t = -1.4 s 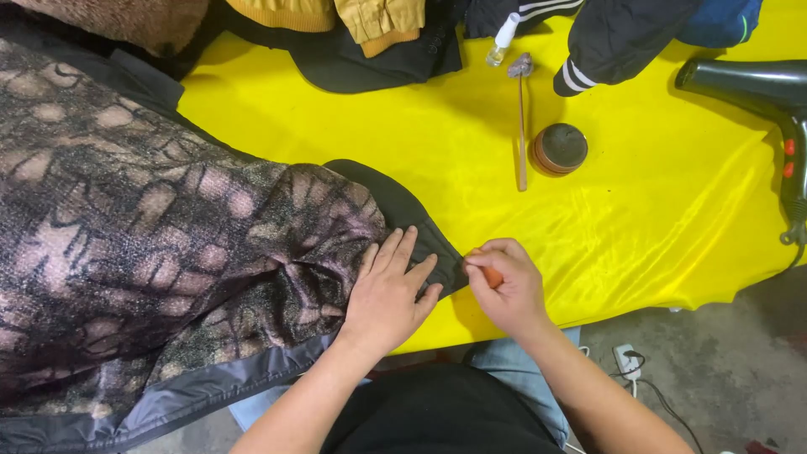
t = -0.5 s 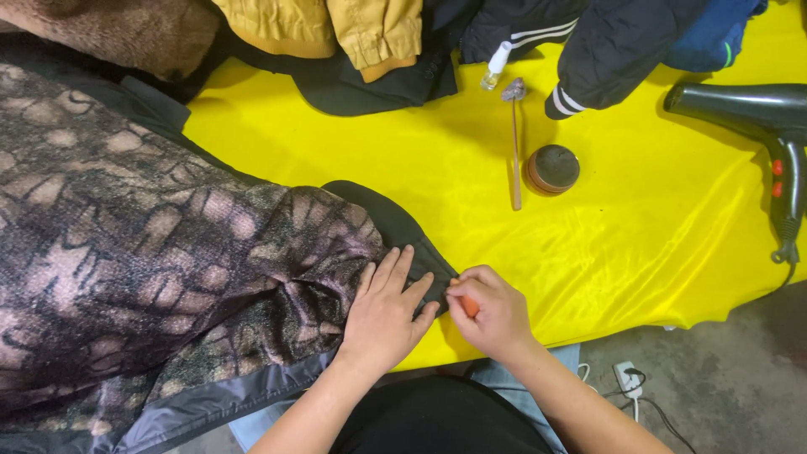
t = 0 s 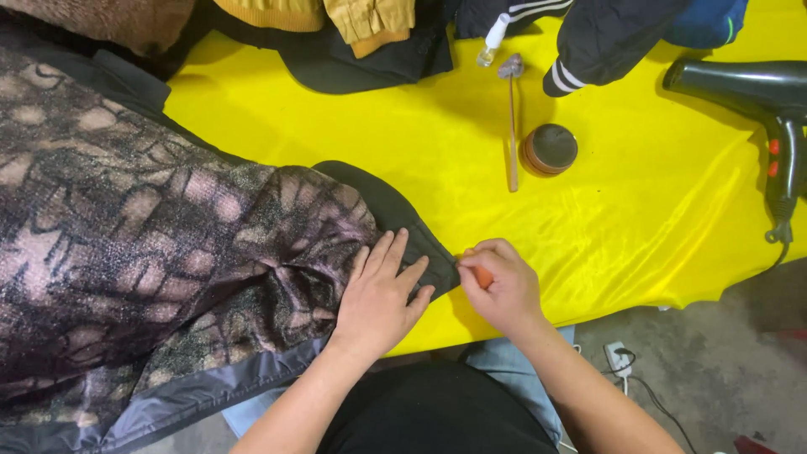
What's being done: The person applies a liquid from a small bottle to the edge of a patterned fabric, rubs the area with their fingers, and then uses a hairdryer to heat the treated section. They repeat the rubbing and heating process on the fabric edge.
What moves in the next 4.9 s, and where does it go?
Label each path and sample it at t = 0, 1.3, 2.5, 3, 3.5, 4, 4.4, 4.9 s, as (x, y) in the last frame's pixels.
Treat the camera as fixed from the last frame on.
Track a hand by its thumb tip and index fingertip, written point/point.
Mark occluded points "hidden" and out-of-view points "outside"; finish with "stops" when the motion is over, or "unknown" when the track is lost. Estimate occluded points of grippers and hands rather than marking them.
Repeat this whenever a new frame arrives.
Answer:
small clear spray bottle with white nozzle: (494, 39) (443, 112) (503, 241) (510, 249) (493, 249) (484, 250) (507, 223) (521, 45)
small orange pad: (482, 275) (486, 249) stops
left hand: (432, 286)/(427, 260) (424, 260)/(422, 235) stops
right hand: (460, 270)/(461, 266) (425, 128)/(441, 91) (512, 239)/(472, 182) (494, 252)/(484, 225) (482, 247)/(466, 227) (474, 245)/(457, 229) (485, 233)/(495, 191) (515, 37)/(526, 6)

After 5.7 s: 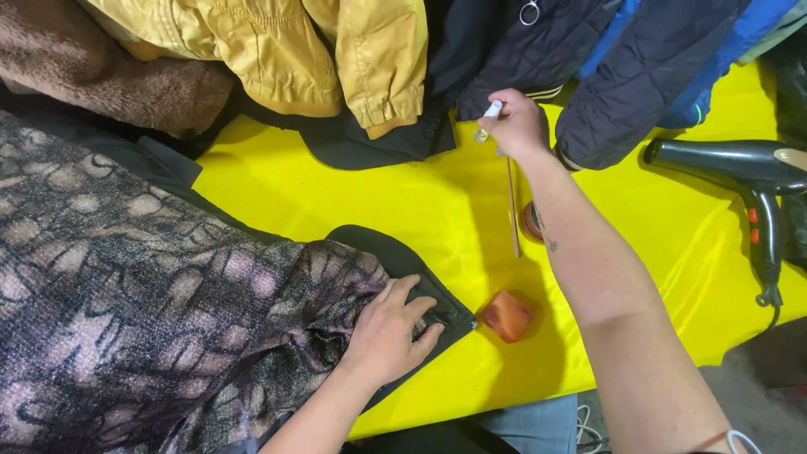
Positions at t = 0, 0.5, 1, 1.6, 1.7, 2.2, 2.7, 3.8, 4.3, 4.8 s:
small orange pad: (507, 315) (507, 315) hidden hidden hidden (459, 305) hidden (459, 285) (468, 315) hidden
left hand: (439, 326)/(432, 302) (436, 328)/(434, 294) (426, 324)/(430, 282) (427, 325)/(431, 282) (427, 326)/(433, 285) (426, 325)/(434, 297) (426, 327)/(431, 303) (426, 326)/(429, 306) (427, 327)/(429, 309) (430, 331)/(430, 313)
right hand: (480, 121)/(488, 99) (500, 312)/(497, 272) (439, 312)/(425, 299) (447, 314)/(436, 309) (459, 328)/(447, 322) (457, 316)/(449, 310) (431, 276)/(425, 276) (456, 285)/(451, 271) (467, 327)/(463, 327) (456, 307)/(443, 302)

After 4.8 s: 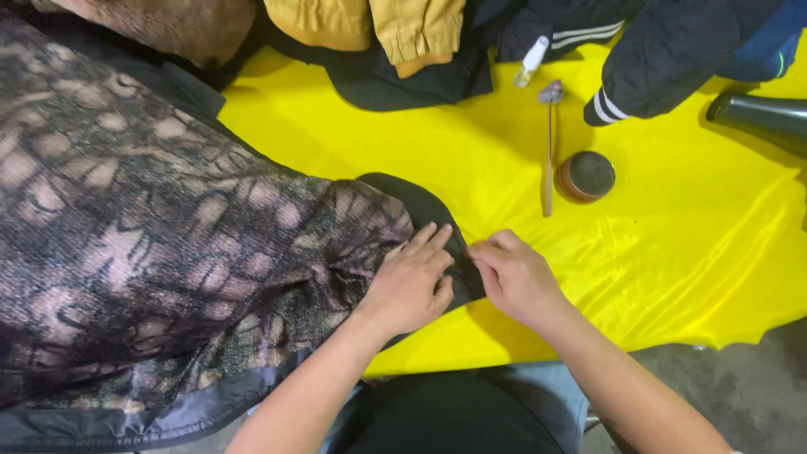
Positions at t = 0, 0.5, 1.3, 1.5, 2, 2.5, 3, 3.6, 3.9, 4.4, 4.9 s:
small orange pad: hidden hidden (486, 253) (483, 234) (492, 248) (487, 255) (473, 231) (510, 259) (506, 284) (506, 280) (491, 286)
left hand: (448, 283)/(449, 266) (447, 281)/(447, 264) (447, 280)/(449, 264) (447, 282)/(450, 265) (446, 281)/(450, 263) (445, 281)/(449, 264) (445, 281)/(452, 261) (446, 280)/(457, 257) (446, 280)/(457, 257) (447, 289)/(460, 282) (460, 286)/(465, 273)
right hand: (476, 262)/(463, 256) (466, 243)/(456, 237) (471, 252)/(470, 249) (473, 237)/(471, 230) (476, 260)/(478, 252) (471, 260)/(475, 253) (459, 229)/(458, 225) (489, 261)/(491, 255) (487, 285)/(488, 280) (487, 275)/(491, 271) (470, 282)/(475, 278)

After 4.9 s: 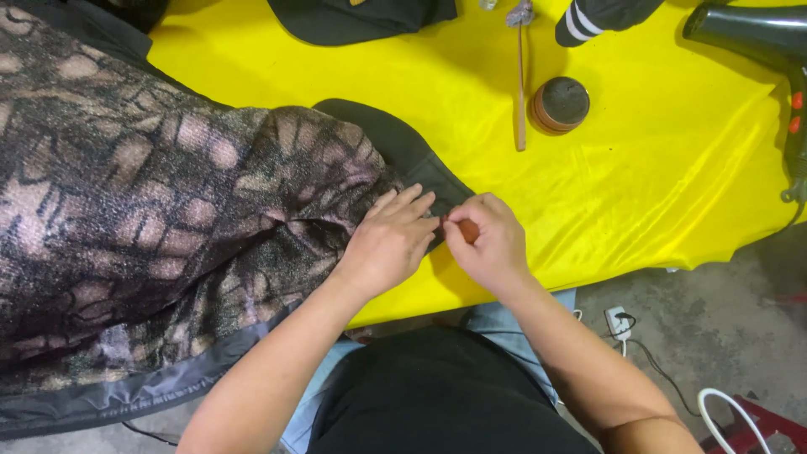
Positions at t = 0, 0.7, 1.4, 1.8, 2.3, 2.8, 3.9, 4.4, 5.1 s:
small orange pad: (467, 230) (468, 233) (475, 231) (487, 211) (478, 216) (476, 219) (507, 192) (482, 205) (490, 194)
right hand: (445, 228)/(450, 223) (443, 234)/(448, 228) (451, 229)/(455, 228) (467, 209)/(470, 209) (458, 214)/(462, 213) (454, 220)/(458, 217) (486, 187)/(493, 182) (460, 200)/(464, 194) (472, 191)/(473, 183)

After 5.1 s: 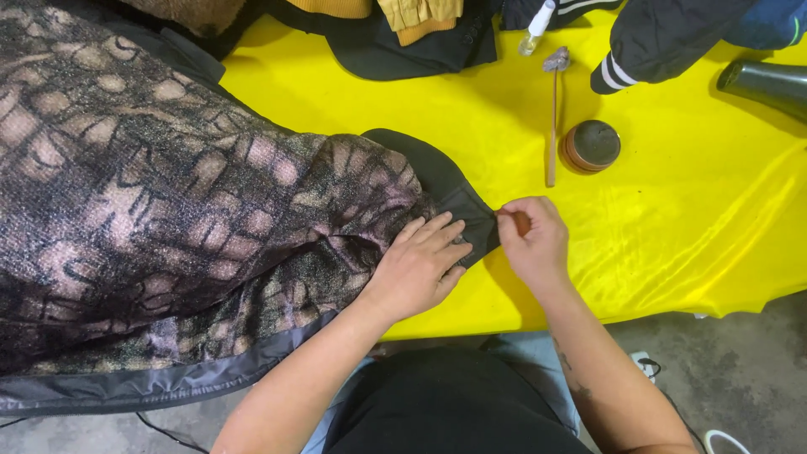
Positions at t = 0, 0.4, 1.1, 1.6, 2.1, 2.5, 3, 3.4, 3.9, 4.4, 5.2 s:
small orange pad: (518, 222) (505, 243) (506, 238) (510, 241) (509, 236) (513, 227) (503, 233) (497, 238) (521, 209) (467, 192) (471, 223)
dark jacket with patterned lining: (199, 217) (199, 217) (199, 217) (199, 217) (199, 217) (199, 217) (199, 217) (199, 217) (233, 231) (232, 230) (223, 222)
left hand: (464, 269)/(468, 248) (465, 272)/(469, 249) (466, 271)/(470, 249) (465, 272)/(469, 250) (465, 271)/(469, 248) (463, 270)/(469, 248) (460, 272)/(468, 250) (463, 272)/(468, 250) (470, 233)/(465, 216) (470, 238)/(446, 180) (446, 215)/(448, 179)
right hand: (500, 218)/(502, 211) (486, 242)/(488, 235) (486, 241)/(492, 229) (487, 243)/(497, 234) (484, 238)/(492, 233) (495, 220)/(499, 216) (485, 227)/(490, 223) (477, 237)/(481, 230) (522, 202)/(522, 187) (460, 193)/(454, 182) (468, 240)/(461, 229)

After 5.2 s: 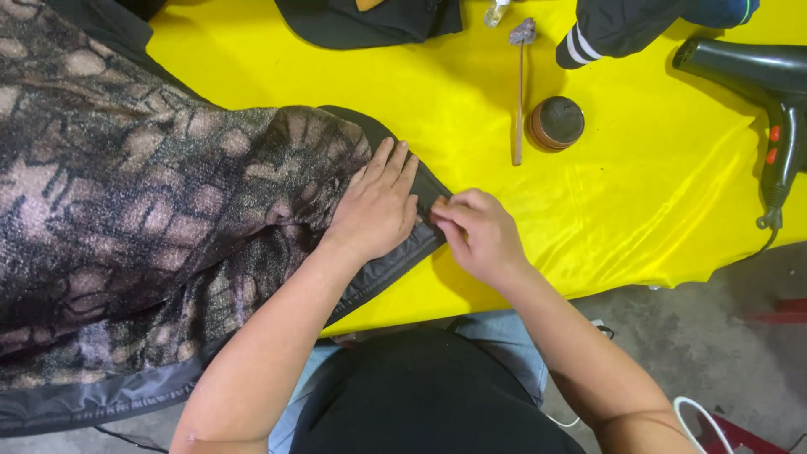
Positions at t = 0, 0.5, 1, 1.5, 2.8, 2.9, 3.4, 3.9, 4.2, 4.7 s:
small orange pad: (440, 206) (442, 197) (444, 215) (495, 209) (493, 226) (488, 213) (452, 186) (459, 161) (465, 189) (460, 185)
left hand: (414, 198)/(416, 160) (416, 197)/(415, 159) (418, 198)/(426, 168) (412, 213)/(423, 199) (412, 219)/(416, 197) (412, 220)/(414, 198) (435, 225)/(429, 192) (434, 228)/(428, 201) stops
right hand: (437, 222)/(430, 211) (438, 214)/(428, 201) (440, 235)/(431, 227) (500, 211)/(492, 200) (481, 229)/(478, 220) (476, 215)/(475, 204) (439, 188)/(439, 179) (437, 168)/(441, 158) (448, 198)/(451, 190) (443, 192)/(444, 185)

